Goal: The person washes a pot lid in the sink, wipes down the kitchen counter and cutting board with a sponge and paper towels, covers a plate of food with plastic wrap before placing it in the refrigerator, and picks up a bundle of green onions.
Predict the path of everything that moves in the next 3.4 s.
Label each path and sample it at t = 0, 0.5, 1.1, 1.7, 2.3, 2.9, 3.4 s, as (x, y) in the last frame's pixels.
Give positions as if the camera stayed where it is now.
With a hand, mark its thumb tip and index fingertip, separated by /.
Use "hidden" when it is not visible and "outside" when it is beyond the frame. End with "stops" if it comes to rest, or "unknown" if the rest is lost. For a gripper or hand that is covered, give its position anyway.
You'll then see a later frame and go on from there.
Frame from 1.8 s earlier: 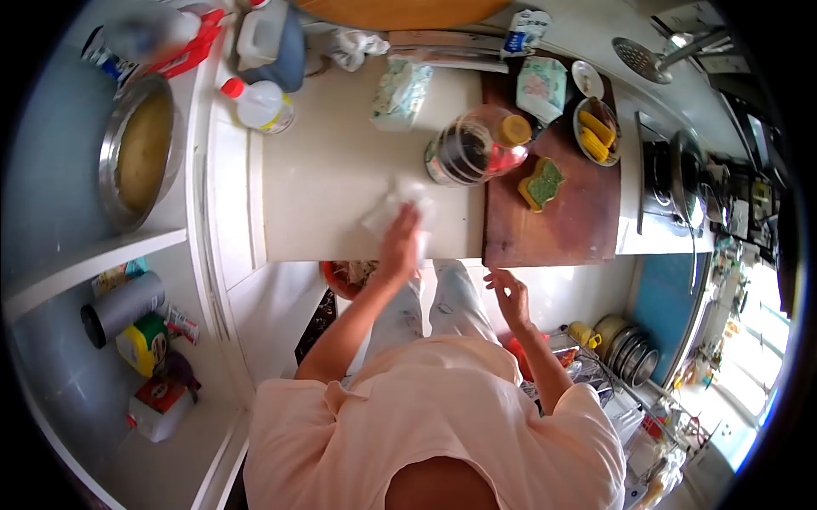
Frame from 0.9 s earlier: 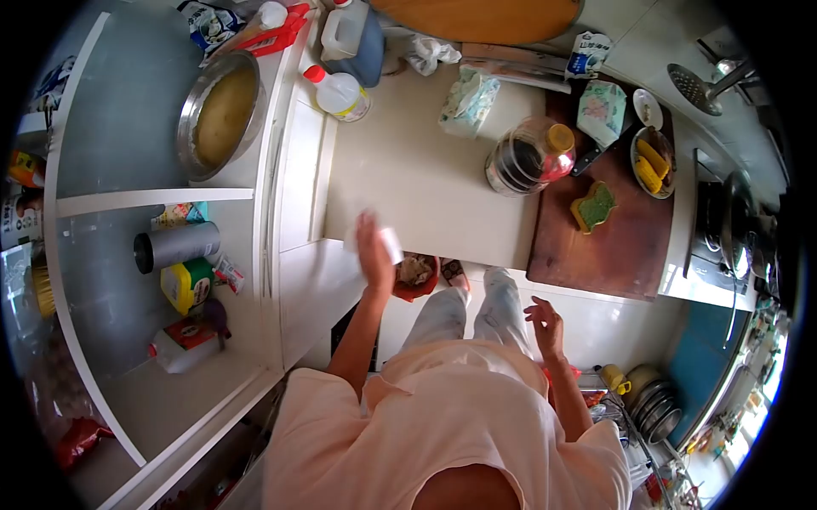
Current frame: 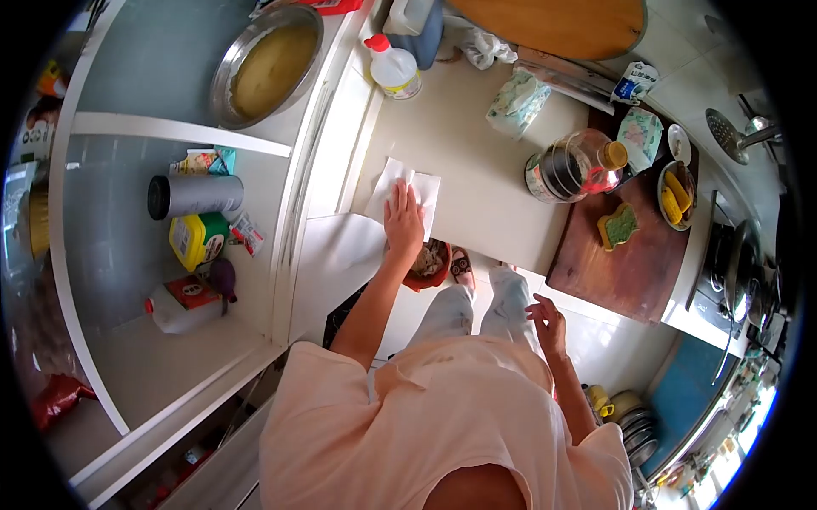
white paper towel: (403, 195) (385, 177) (387, 207) (451, 215) (410, 170) (424, 180) (424, 180)
left hand: (421, 212)/(408, 190) (396, 180)/(385, 160) (390, 218)/(393, 202) (445, 239)/(456, 232) (405, 158)/(399, 157) (552, 340)/(547, 333) (714, 381)/(716, 377)
right hand: (536, 310)/(536, 298) (528, 309)/(529, 292) (535, 319)/(535, 301) (534, 335)/(535, 319) (569, 360)/(570, 354) (614, 430)/(610, 425) (610, 422)/(607, 420)

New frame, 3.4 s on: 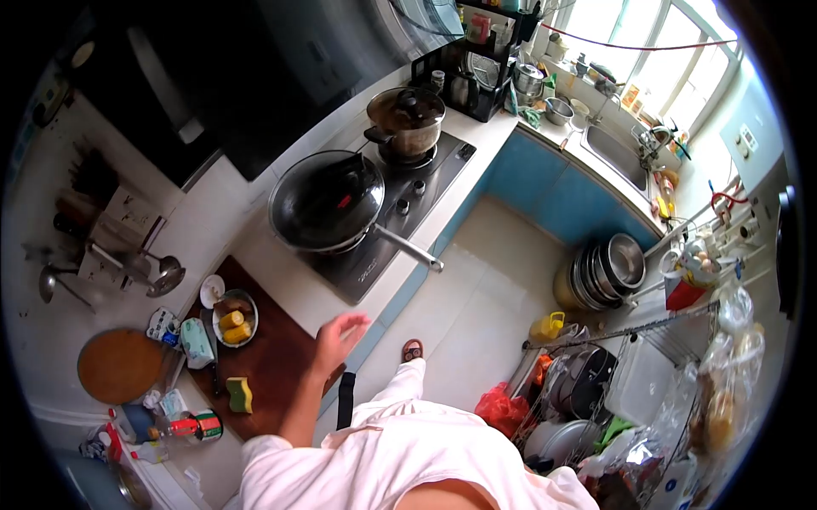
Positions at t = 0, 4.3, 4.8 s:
left hand: (363, 327)/(364, 318) (426, 184)/(413, 180) (427, 179)/(412, 176)

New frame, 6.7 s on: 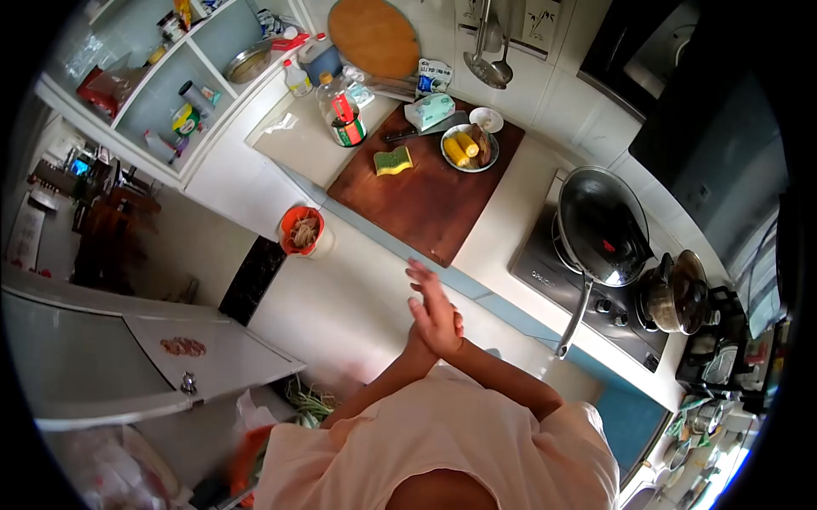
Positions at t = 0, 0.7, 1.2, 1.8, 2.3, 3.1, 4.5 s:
metal plate of corn and sweet potatoes: (468, 148) (468, 148) (470, 149) (439, 184) stops
left hand: (447, 304)/(461, 299) (315, 214)/(317, 214) (321, 182)/(324, 182) (306, 181)/(308, 183) (365, 167)/(366, 178) (338, 341)/(340, 344) outside
right hand: (414, 302)/(410, 271) (451, 198)/(453, 195) (477, 167)/(478, 172) (447, 209)/(448, 212) (462, 236)/(462, 236) (276, 436)/(282, 435) outside/(302, 509)

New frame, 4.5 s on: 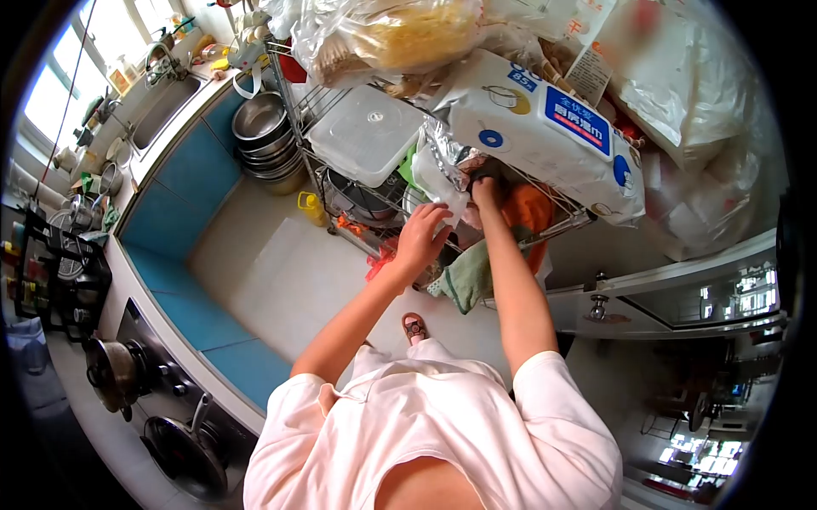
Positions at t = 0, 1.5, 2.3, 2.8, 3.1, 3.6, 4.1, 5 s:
clear plastic wrap cover: hidden (240, 389) (328, 496) outside outside outside stops
left hand: (448, 228)/(450, 215) (245, 398)/(240, 394) outside outside outside outside stops
right hand: (474, 177)/(478, 182) (245, 390)/(244, 387) (306, 476)/(308, 476) outside (337, 504)/(329, 504) outside outside outside/(302, 509)

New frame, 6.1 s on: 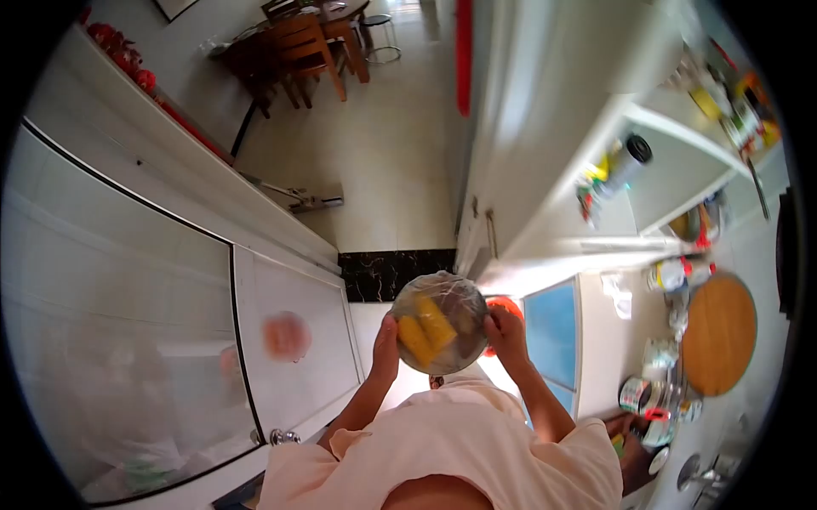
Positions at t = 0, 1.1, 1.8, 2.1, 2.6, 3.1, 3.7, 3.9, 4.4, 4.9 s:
metal plate of corn and sweet potatoes: (439, 324) (324, 61) (402, 1) outside outside outside (519, 5) (503, 5) outside outside
clear plastic wrap cover: (439, 320) (324, 43) outside outside outside outside (517, 2) (501, 1) outside outside
left hand: (387, 318)/(402, 308) (298, 60)/(310, 61) outside/(394, 0) outside outside outside/(519, 3) (536, 2)/(534, 11) (520, 4)/(514, 12) outside outside
right hand: (487, 317)/(488, 318) (391, 59)/(390, 61) (420, 4)/(421, 6) (445, 5)/(448, 6) (486, 40)/(489, 43) (487, 43)/(487, 43) outside outside outside outside

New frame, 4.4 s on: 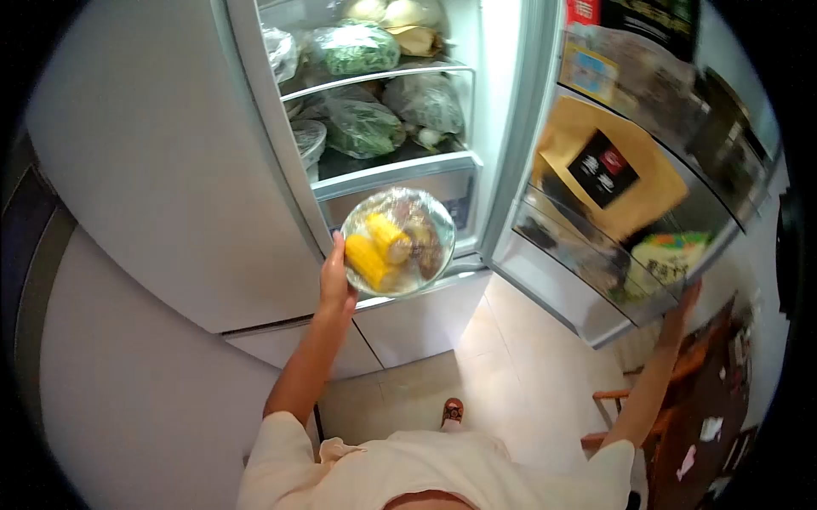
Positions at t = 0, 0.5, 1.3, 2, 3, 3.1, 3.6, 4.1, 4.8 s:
metal plate of corn and sweet potatoes: (397, 241) (369, 124) (345, 157) (359, 147) (354, 150) (353, 150) (352, 157) hidden hidden
clear plastic wrap cover: (398, 237) (369, 119) (344, 152) (357, 144) (354, 146) (353, 146) (353, 152) hidden hidden
white refrigerator door: (645, 172) (614, 144) (611, 137) (611, 137) (645, 145) (644, 142) (619, 174) (452, 166) (444, 127)
left hand: (336, 234)/(359, 231) (309, 120)/(332, 123) (304, 162)/(318, 166) (325, 144)/(317, 153) (396, 197)/(378, 164) (393, 196)/(377, 162) (392, 227)/(375, 196) (391, 340)/(339, 297) (317, 234)/(275, 214)
right hand: (701, 279)/(695, 279) (683, 281)/(681, 282) (415, 147)/(412, 143) (399, 135)/(399, 125) (687, 278)/(678, 267) (679, 277)/(666, 266) (643, 358)/(648, 344) (465, 335)/(461, 323) (340, 213)/(324, 184)

